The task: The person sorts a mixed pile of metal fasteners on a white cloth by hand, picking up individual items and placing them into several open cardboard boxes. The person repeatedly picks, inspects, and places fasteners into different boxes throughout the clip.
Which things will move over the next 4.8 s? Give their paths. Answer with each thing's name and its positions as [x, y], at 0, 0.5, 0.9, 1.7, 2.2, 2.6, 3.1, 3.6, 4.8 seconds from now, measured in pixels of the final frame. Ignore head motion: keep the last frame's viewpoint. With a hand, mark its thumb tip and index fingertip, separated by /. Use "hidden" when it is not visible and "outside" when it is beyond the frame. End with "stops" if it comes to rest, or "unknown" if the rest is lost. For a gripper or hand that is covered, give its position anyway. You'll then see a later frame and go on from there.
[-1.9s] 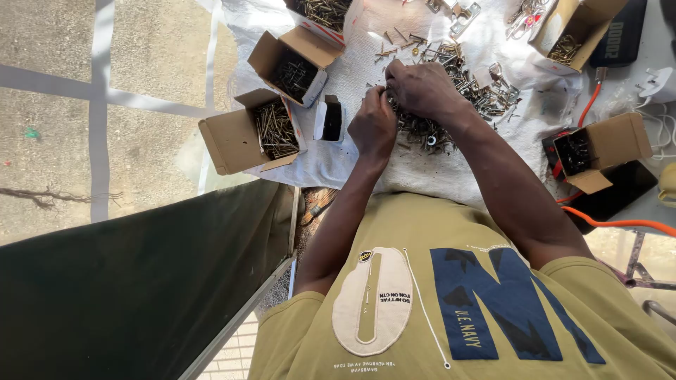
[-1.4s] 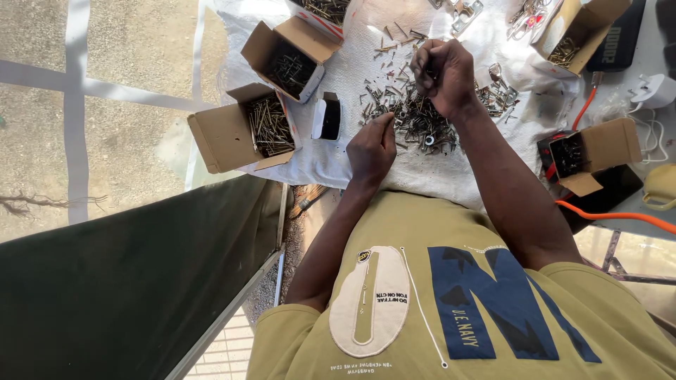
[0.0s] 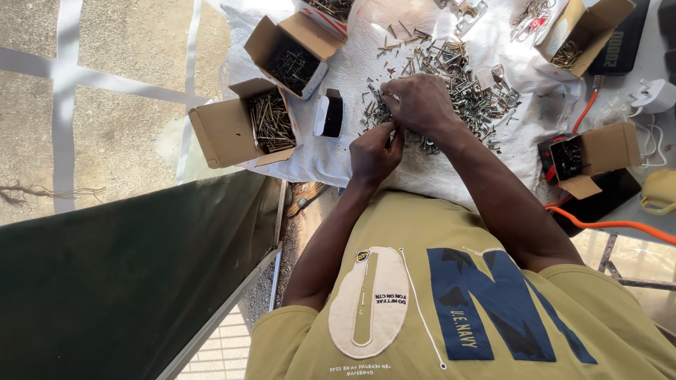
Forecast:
handful of short brass screws: hidden hidden [427, 78] [438, 58] hidden hidden hidden [461, 94] [577, 150]
right hand: [385, 100]/[388, 97] [386, 92]/[390, 89] [426, 66]/[417, 72] [437, 47]/[430, 50] [424, 42]/[425, 35] [418, 57]/[425, 65] [390, 99]/[394, 98] [483, 72]/[463, 60] [639, 136]/[604, 111]

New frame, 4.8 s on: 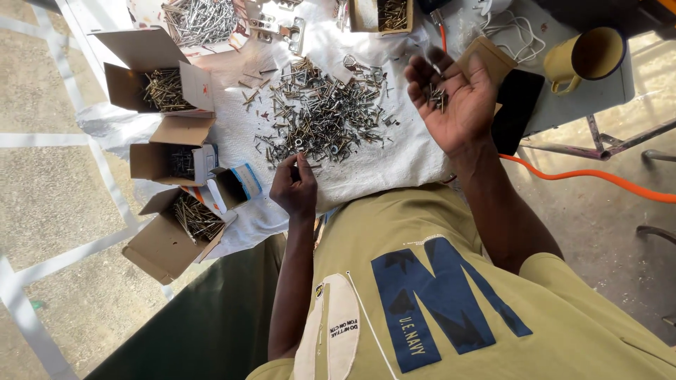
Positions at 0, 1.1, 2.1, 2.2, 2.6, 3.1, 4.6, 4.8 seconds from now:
handful of short brass screws: [436, 97] [372, 143] hidden hidden hidden hidden hidden hidden
left hand: [300, 154]/[298, 157] [353, 147]/[356, 150] [350, 156]/[350, 156] [351, 157]/[349, 158] [334, 168]/[331, 175] [336, 174]/[332, 177] [301, 154]/[309, 147] [318, 148]/[317, 155]
right hand: [475, 56]/[434, 53] [384, 107]/[354, 123] [348, 148]/[349, 156] [347, 145]/[354, 155] outside/[421, 9] [381, 128]/[377, 119] [367, 143]/[370, 135] [364, 137]/[364, 135]

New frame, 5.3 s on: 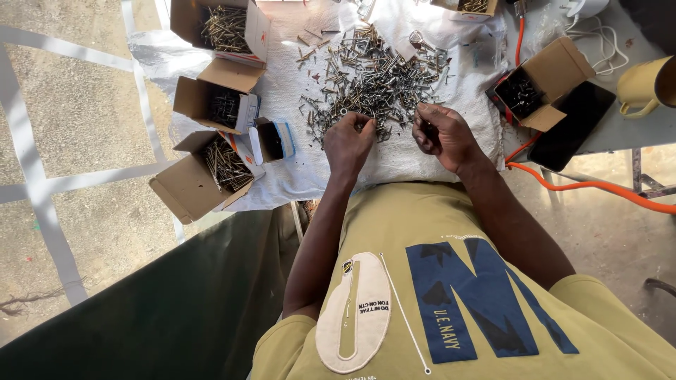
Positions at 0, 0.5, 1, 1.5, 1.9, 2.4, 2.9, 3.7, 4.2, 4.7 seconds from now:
left hand: [374, 123]/[368, 123] [335, 132]/[345, 129] [362, 100]/[353, 107] [352, 99]/[349, 97] [361, 110]/[362, 106] [373, 123]/[369, 116] [366, 123]/[363, 121] [352, 128]/[355, 128] [347, 112]/[350, 125] [363, 114]/[365, 107]
right hand: [419, 106]/[420, 122] [377, 131]/[377, 127] [373, 129]/[384, 125] [384, 119]/[382, 119] [418, 82]/[417, 97] [398, 92]/[399, 89] [394, 120]/[397, 113] [441, 98]/[431, 110] [409, 111]/[412, 96] [413, 103]/[412, 104]

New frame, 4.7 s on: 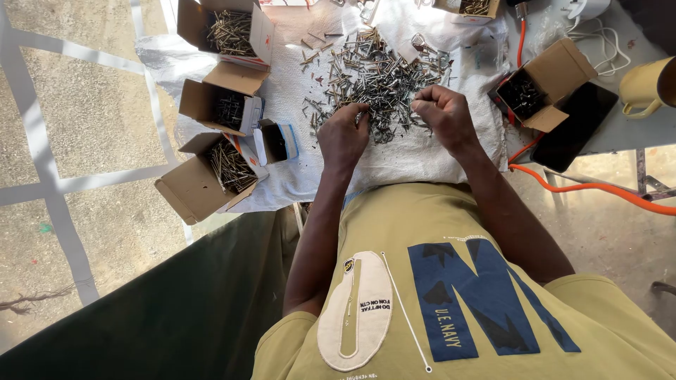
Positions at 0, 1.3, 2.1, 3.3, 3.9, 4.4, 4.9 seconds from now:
handful of short brass screws: hidden hidden [435, 104] [410, 126] hidden hidden hidden
single long brass screw: hidden hidden [339, 129] [256, 154] hidden hidden hidden
left hand: [366, 115]/[367, 108] [345, 135]/[345, 136] [323, 123]/[341, 124] [247, 156]/[245, 162] [220, 163]/[236, 153] [328, 138]/[338, 137] [312, 133]/[331, 130]
right hand: [416, 103]/[415, 104] [424, 69]/[429, 69] [440, 68]/[419, 92] [395, 101]/[392, 116] [447, 70]/[434, 66] [417, 100]/[424, 97] [419, 102]/[417, 103]

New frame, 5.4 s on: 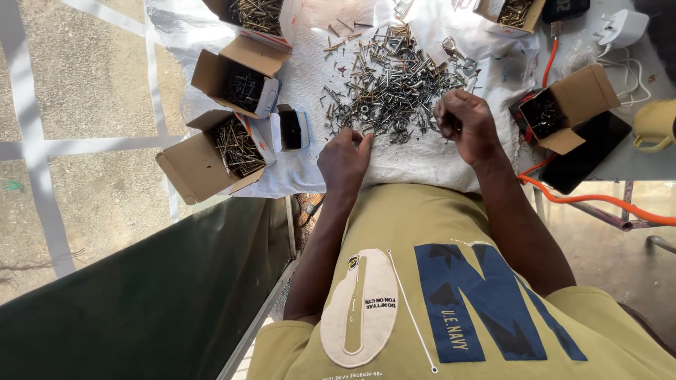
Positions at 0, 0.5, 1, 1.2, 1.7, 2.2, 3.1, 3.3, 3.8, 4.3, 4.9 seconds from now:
handful of short brass screws: [451, 123] [453, 122] [456, 121] [457, 120] hidden hidden hidden hidden hidden hidden [430, 124]
left hand: [372, 135]/[359, 141] [350, 143]/[355, 143] [373, 132]/[369, 127] [373, 132]/[368, 129] [343, 133]/[351, 141] [333, 123]/[331, 122] [343, 121]/[338, 119] [361, 119]/[359, 118] [339, 147]/[346, 149] [327, 132]/[332, 155] [354, 138]/[349, 138]
right hand: [446, 98]/[442, 112] [413, 118]/[414, 108] [420, 113]/[418, 109] [462, 106]/[447, 111] [418, 109]/[426, 108] [419, 115]/[419, 112] [415, 106]/[417, 123] [391, 100]/[394, 104] [372, 107]/[372, 99] [382, 115]/[381, 109] [427, 106]/[416, 115]

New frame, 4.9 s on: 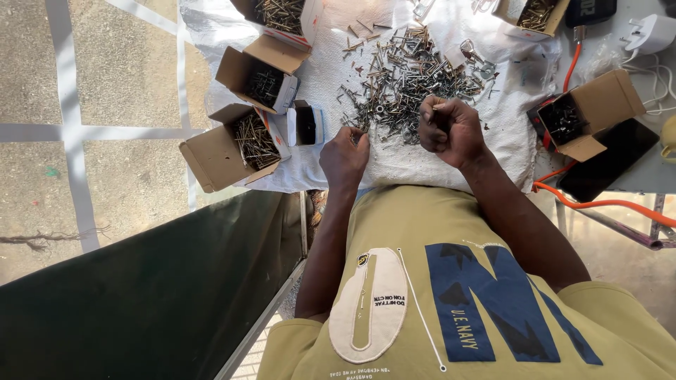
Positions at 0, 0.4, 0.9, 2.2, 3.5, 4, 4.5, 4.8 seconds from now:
handful of short brass screws: [440, 123] [435, 136] [429, 133] hidden [426, 125] [426, 128] [423, 130] hidden
left hand: [366, 136]/[360, 136] [373, 135]/[374, 132] [337, 135]/[347, 144] [363, 132]/[361, 129] [364, 127]/[366, 123] [368, 127]/[369, 124] stops
right hand: [438, 106]/[426, 115] [433, 118]/[422, 130] [419, 107]/[413, 122] [398, 94]/[406, 109] [408, 106]/[406, 106] [410, 103]/[398, 104] [408, 107]/[397, 111] [416, 101]/[408, 99]

